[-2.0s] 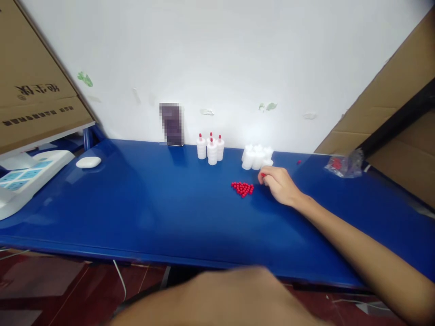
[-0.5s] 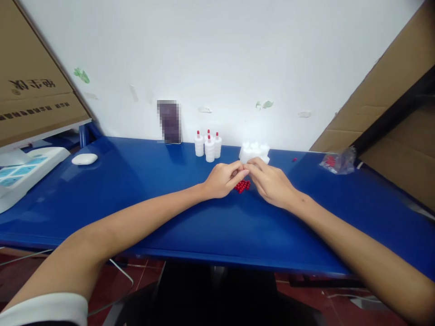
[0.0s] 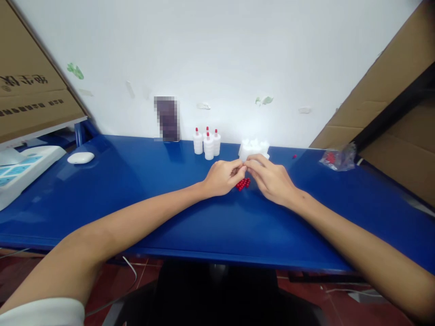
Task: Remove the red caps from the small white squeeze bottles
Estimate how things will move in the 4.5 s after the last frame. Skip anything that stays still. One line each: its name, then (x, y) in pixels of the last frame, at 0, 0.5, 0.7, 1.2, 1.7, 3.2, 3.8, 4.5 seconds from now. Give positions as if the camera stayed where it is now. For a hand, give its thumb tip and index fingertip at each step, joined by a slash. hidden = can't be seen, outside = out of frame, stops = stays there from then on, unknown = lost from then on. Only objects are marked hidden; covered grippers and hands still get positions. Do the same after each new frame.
small white squeeze bottle: hidden hidden hidden (279, 149) (273, 148) (264, 156) hidden hidden
left hand: (246, 168)/(236, 177) (249, 167)/(235, 176) (245, 165)/(232, 175) (230, 167)/(221, 171) (228, 173)/(218, 177) (228, 177)/(224, 179) stops
right hand: (250, 170)/(242, 167) (247, 170)/(245, 172) (254, 164)/(251, 165) (274, 148)/(273, 146) (271, 148)/(274, 143) (271, 152)/(269, 155) (261, 169)/(256, 165) (257, 164)/(254, 170)

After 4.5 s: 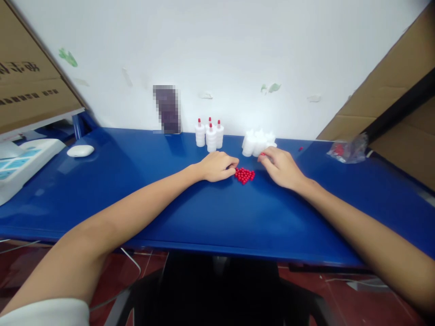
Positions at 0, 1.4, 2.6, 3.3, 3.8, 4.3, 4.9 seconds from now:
small white squeeze bottle: hidden hidden hidden (290, 135) (277, 140) (273, 142) (269, 147)
left hand: (233, 170)/(229, 173) (237, 164)/(236, 165) (243, 168)/(235, 170) (233, 167)/(224, 173) (234, 168)/(224, 173) (234, 169)/(225, 172) (233, 168)/(231, 173)
right hand: (261, 156)/(258, 162) (255, 159)/(254, 166) (243, 169)/(247, 171) (281, 140)/(285, 129) (272, 144)/(278, 135) (271, 146)/(273, 135) (272, 150)/(280, 151)

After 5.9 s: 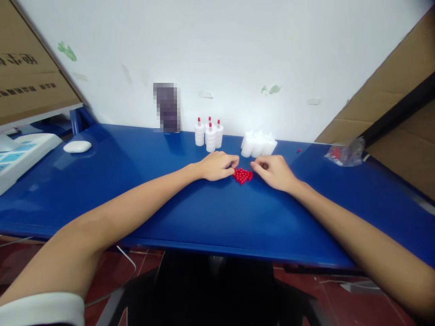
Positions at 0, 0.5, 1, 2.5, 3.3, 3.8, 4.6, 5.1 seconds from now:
small white squeeze bottle: (211, 139) (211, 139) hidden (239, 159) (241, 166) (242, 167) (228, 145) (232, 150)
small red bottle cap: (210, 125) (210, 125) hidden (254, 152) (258, 160) (258, 166) (258, 175) (253, 181)
right hand: (252, 164)/(261, 173) (251, 165)/(260, 175) (252, 163)/(258, 174) (254, 163)/(252, 155) (252, 164)/(253, 166) (252, 165)/(262, 175) (259, 175)/(269, 179) (252, 187)/(261, 190)

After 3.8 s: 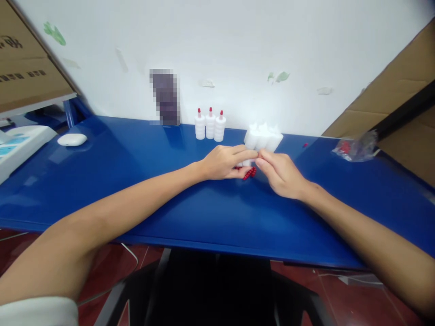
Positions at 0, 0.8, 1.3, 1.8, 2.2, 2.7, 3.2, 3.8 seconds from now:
small white squeeze bottle: (245, 162) (231, 138) (235, 144) (234, 143) (235, 144) (242, 152) (242, 151) (238, 151)
small red bottle cap: (263, 161) (263, 170) (256, 177) (256, 176) (252, 175) hidden hidden hidden
left hand: (248, 167)/(255, 159) (240, 139)/(237, 138) (245, 147)/(242, 144) (243, 145)/(241, 143) (245, 147)/(242, 145) (252, 158)/(250, 150) (251, 158)/(249, 147) (248, 150)/(247, 149)
right hand: (257, 160)/(266, 171) (264, 171)/(274, 175) (256, 184)/(265, 186) (259, 181)/(262, 182) (251, 180)/(268, 180) (260, 157)/(253, 146) (261, 159)/(248, 148) (257, 161)/(248, 155)

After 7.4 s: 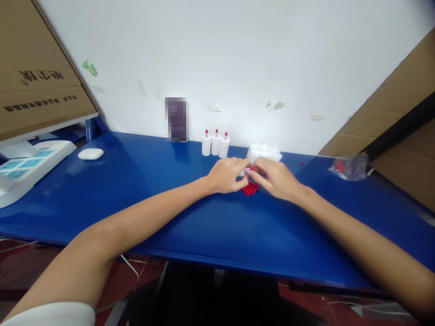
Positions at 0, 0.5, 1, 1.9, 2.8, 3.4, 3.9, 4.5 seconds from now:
small white squeeze bottle: (243, 172) (243, 173) (240, 172) (244, 167) (234, 159) (248, 171) (244, 166) (247, 169)
small red bottle cap: (252, 168) (258, 176) (264, 184) hidden hidden hidden hidden hidden
small red bottle cap: hidden hidden hidden hidden (243, 156) (258, 170) (259, 177) (261, 185)
left hand: (246, 176)/(248, 171) (245, 173)/(251, 170) (245, 173)/(245, 172) (250, 170)/(250, 163) (242, 155)/(238, 162) (253, 177)/(253, 169) (245, 171)/(257, 166) (247, 173)/(253, 168)
right hand: (251, 173)/(259, 178) (267, 171)/(277, 180) (266, 188)/(269, 189) (263, 175)/(256, 171) (260, 176)/(252, 163) (256, 175)/(256, 173) (259, 175)/(268, 187) (263, 189)/(270, 192)

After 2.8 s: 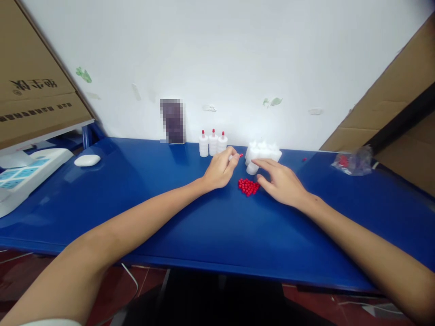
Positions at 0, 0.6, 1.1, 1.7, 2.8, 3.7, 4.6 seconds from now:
small white squeeze bottle: (232, 158) (247, 170) (243, 165) (246, 169) (246, 170) (269, 161) hidden
small red bottle cap: (241, 155) (257, 168) (259, 176) (262, 184) hidden hidden hidden
left hand: (240, 154)/(236, 161) (253, 176)/(252, 167) (244, 171)/(257, 165) (246, 173)/(253, 166) (250, 175)/(250, 168) (245, 168)/(251, 156) (249, 172)/(246, 176)
right hand: (260, 174)/(251, 161) (256, 174)/(256, 172) (258, 174)/(269, 186) (264, 188)/(271, 190) (257, 185)/(250, 182) (270, 166)/(263, 157) (254, 182)/(257, 188)

